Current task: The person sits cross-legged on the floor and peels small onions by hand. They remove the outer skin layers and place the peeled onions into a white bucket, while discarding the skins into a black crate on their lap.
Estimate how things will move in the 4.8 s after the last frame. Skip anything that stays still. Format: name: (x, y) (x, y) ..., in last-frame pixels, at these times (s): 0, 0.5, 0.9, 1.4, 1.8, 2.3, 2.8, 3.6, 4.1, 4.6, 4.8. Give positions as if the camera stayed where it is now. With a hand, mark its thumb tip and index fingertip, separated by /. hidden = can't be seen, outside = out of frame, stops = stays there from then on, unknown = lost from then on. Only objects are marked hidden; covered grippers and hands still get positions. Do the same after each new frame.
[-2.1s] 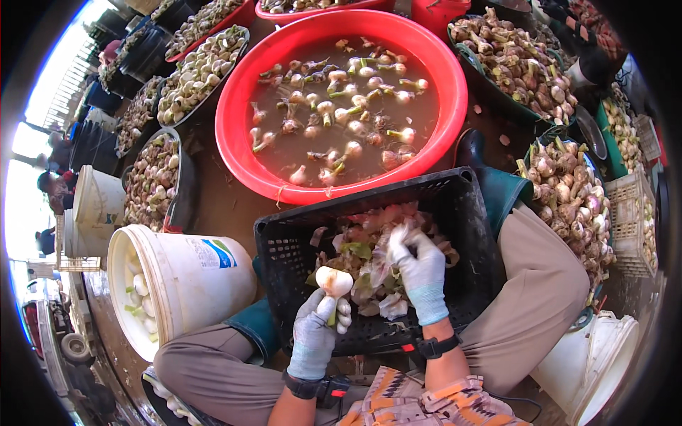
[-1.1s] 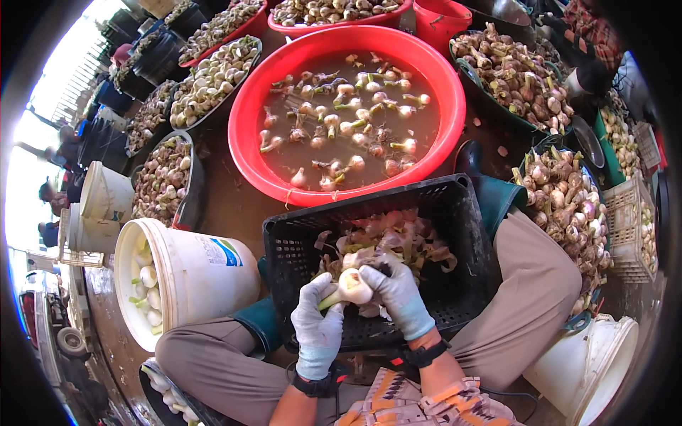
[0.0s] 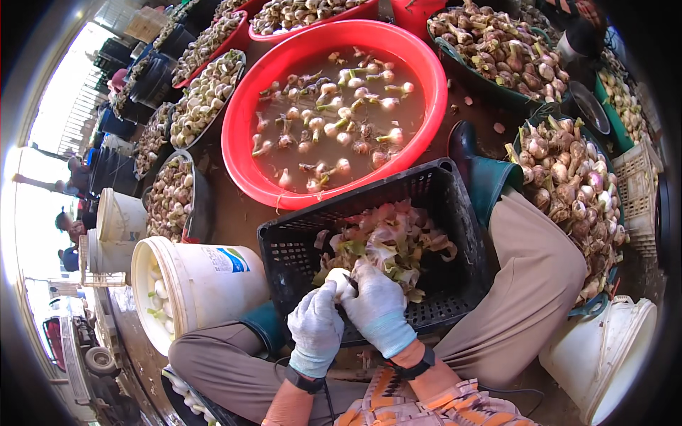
small white onion bulb with green stem: (339, 281) (265, 268) hidden hidden hidden hidden hidden hidden hidden hidden hidden
small white onion bulb with green stem: hidden hidden hidden hidden hidden hidden hidden hidden (322, 143) (303, 282) (301, 293)
left hand: (327, 301)/(330, 284) (260, 298)/(249, 280) (216, 173)/(225, 161) (92, 249)/(97, 238) (161, 295)/(162, 287) (199, 290)/(205, 278) (167, 294)/(164, 282) (325, 139)/(326, 128) (332, 150)/(324, 138) (277, 265)/(312, 271) (279, 277)/(307, 284)
right hand: (350, 285)/(356, 274) (379, 261)/(383, 259) (367, 277)/(370, 272) (382, 268)/(384, 263) (392, 273)/(397, 273) (375, 278)/(381, 278) (376, 280)/(380, 277) (362, 285)/(366, 276) (366, 270)/(369, 266) (331, 299)/(327, 265) (324, 307)/(317, 279)

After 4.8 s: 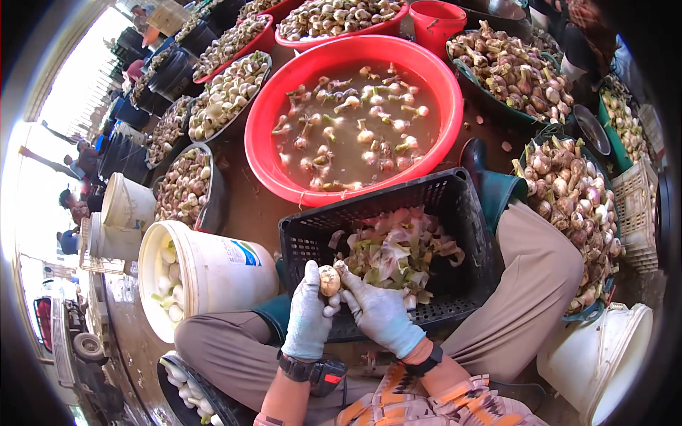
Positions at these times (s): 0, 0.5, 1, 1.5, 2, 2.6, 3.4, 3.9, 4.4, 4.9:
small white onion bulb with green stem: (328, 280) (340, 281) (356, 279) (339, 275) (343, 268) (353, 265) (352, 265) (353, 265) (340, 263) hidden
small dark-handled knife: hidden (364, 285) (385, 271) (398, 253) (373, 269) (385, 263) (376, 271) (432, 232) (407, 256) hidden
left hand: (309, 263)/(335, 272) (330, 266)/(347, 277) (351, 277)/(353, 265) (327, 280)/(335, 257) (340, 274)/(337, 255) (351, 272)/(347, 254) (360, 278)/(348, 262) (344, 275)/(350, 270) (330, 274)/(346, 266) (176, 184)/(189, 169)
right hand: (348, 295)/(344, 269) (355, 287)/(362, 281) (367, 273)/(366, 280) (385, 258)/(394, 251) (359, 270)/(362, 268) (371, 266)/(368, 258) (368, 270)/(372, 266) (409, 238)/(409, 236) (397, 251)/(399, 252) (387, 253)/(391, 255)

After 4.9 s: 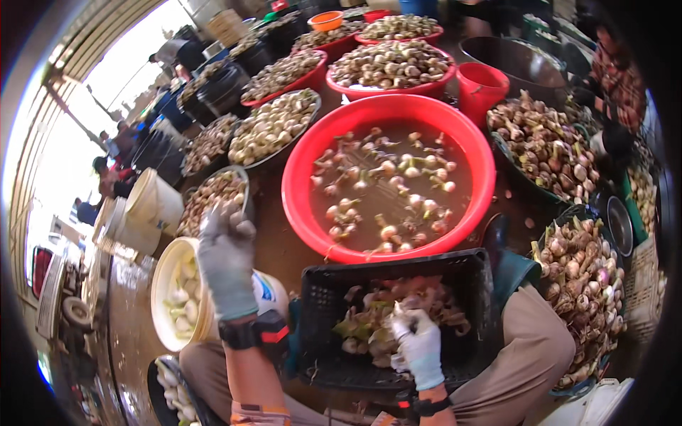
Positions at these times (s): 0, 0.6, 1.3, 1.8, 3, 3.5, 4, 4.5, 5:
small white onion bulb with green stem: (388, 232) (369, 229) (332, 334) (345, 341) (354, 337) (349, 331) (361, 329) (351, 329) hidden
small dark-handled knife: hidden hidden hidden (372, 347) hidden (376, 343) (384, 339) (424, 322) (417, 326)
left hand: (209, 221)/(224, 209) (372, 230)/(378, 219) (322, 333)/(334, 322) (348, 342)/(348, 323) (344, 343)/(354, 321) (352, 339)/(348, 321) (358, 342)/(351, 322) (339, 339)/(354, 337) (174, 271)/(185, 251)
right hand: (393, 323)/(396, 326) (394, 325)/(392, 322) (348, 351)/(350, 336) (360, 349)/(363, 343) (402, 322)/(410, 321) (366, 340)/(371, 332) (376, 336)/(381, 331) (406, 316)/(413, 317) (401, 319)/(400, 314)

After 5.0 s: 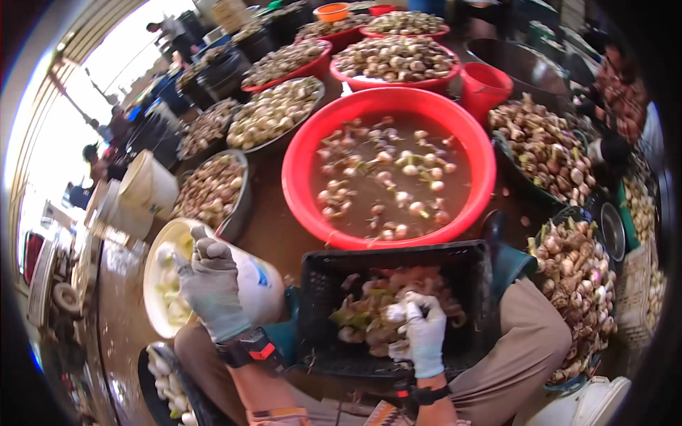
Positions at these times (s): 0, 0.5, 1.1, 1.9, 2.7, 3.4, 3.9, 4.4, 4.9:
small white onion bulb with green stem: (417, 208) (414, 214) (378, 292) (350, 332) (361, 315) (369, 319) stops
small dark-handled knife: (423, 311) hidden hidden (372, 337) (388, 324) (404, 318) (387, 327) (395, 322) (416, 316)
left hand: (180, 245)/(193, 224) (409, 225)/(418, 208) (370, 263)/(374, 297) (357, 309)/(353, 337) (356, 317)/(357, 302) (374, 332)/(370, 305) (368, 324)/(365, 306) (368, 327)/(368, 312) (365, 322)/(368, 307)
right hand: (408, 304)/(406, 298) (401, 313)/(399, 305) (396, 318)/(402, 284) (357, 340)/(365, 327) (370, 328)/(378, 316) (390, 318)/(391, 315) (376, 325)/(380, 319) (386, 316)/(387, 317) (398, 312)/(399, 306)

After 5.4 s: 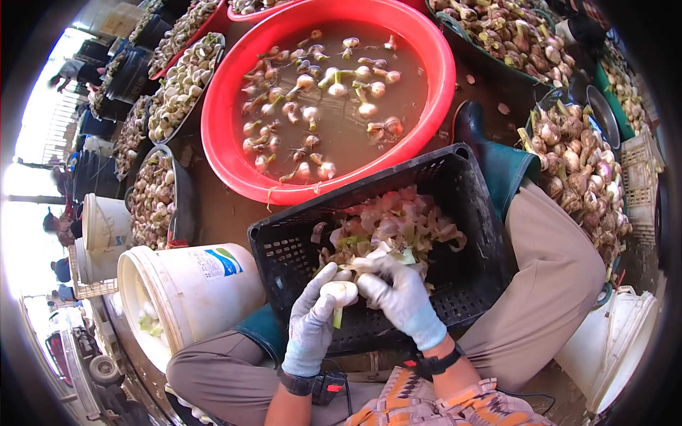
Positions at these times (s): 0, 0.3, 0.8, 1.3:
small white onion bulb with green stem: (340, 293) (335, 298) (334, 300) (322, 298)
small dark-handled knife: (385, 278) (392, 271) (360, 304) (352, 314)
left hand: (333, 302)/(332, 267) (321, 304)/(338, 275) (316, 290)/(331, 281) (287, 282)/(328, 285)
right hand: (360, 279)/(362, 274) (371, 269)/(371, 265) (339, 307)/(343, 297) (343, 308)/(343, 298)

